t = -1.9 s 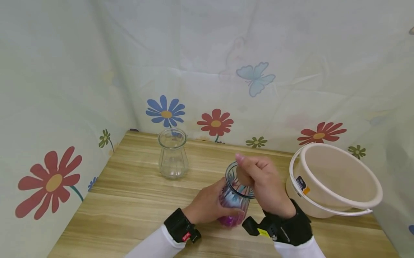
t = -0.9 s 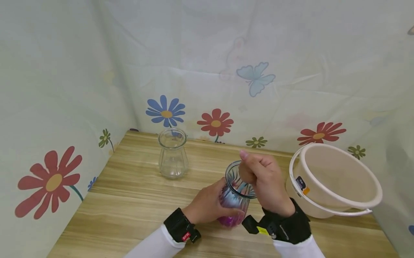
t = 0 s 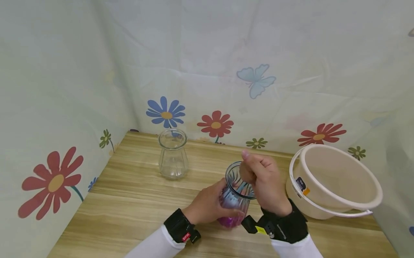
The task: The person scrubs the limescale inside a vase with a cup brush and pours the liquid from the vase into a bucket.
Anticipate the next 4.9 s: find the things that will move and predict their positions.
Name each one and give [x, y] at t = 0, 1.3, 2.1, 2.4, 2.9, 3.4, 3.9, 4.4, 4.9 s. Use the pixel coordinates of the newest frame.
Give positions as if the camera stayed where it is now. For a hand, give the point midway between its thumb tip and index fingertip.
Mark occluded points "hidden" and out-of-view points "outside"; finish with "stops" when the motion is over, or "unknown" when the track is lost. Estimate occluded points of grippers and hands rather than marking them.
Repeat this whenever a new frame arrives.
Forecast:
right hand: [252, 164] [255, 162] [257, 164] [260, 163] [262, 162] [263, 163] [263, 162] [260, 164] [259, 165]

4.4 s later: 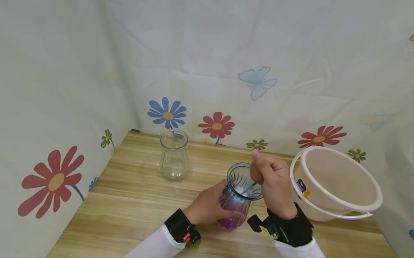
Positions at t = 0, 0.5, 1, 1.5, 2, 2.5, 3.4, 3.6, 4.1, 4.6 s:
right hand: [262, 165] [261, 165] [263, 166] [261, 166] [266, 165] [264, 166] [262, 168] [257, 171] [255, 169] [253, 168]

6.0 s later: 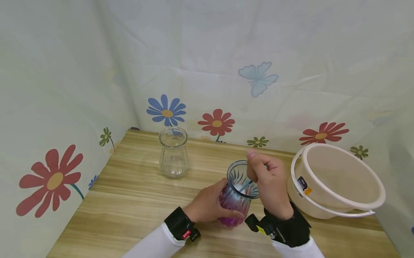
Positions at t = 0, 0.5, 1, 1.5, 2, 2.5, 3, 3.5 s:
cup brush with blue handle and white sponge: [246, 184] [248, 185] [249, 188] [255, 185] [257, 184] [259, 182] [261, 181] [262, 180]
right hand: [256, 164] [256, 166] [254, 167] [268, 166] [276, 164] [278, 164] [283, 164] [286, 161]

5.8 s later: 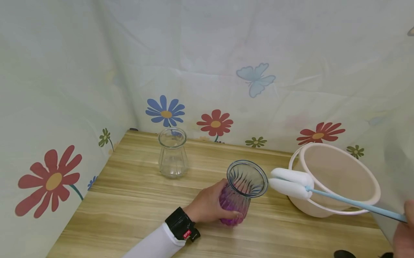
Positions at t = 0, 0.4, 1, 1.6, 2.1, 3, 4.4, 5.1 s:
cup brush with blue handle and white sponge: hidden [328, 203] [302, 198] [285, 184] [282, 186] [282, 195] [279, 203] [278, 202]

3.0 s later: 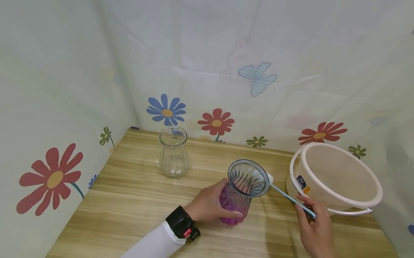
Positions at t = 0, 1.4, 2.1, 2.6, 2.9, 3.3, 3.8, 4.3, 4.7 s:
cup brush with blue handle and white sponge: [283, 194] [279, 203] [278, 202] [278, 204] [278, 206] [283, 207] stops
right hand: [298, 200] [293, 221] [294, 219] [293, 218] [293, 217] [275, 207] [250, 194] [237, 188] [237, 189]

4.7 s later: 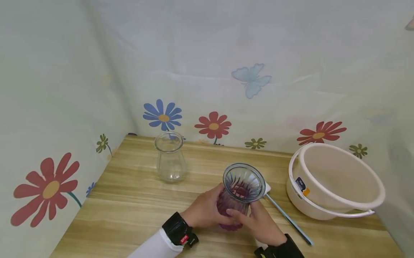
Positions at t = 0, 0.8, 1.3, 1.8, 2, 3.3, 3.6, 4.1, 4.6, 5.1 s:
purple and blue glass vase: [237, 199] [237, 198] [236, 197] [252, 190] [267, 182] [305, 169] [309, 163] [316, 150] stops
left hand: [238, 199] [238, 200] [238, 201] [243, 194] [250, 193] [284, 172] [289, 162] [297, 146] [306, 144] [306, 144]
right hand: [234, 192] [233, 195] [233, 197] [248, 187] [263, 179] [313, 159] [320, 152] [326, 143] stops

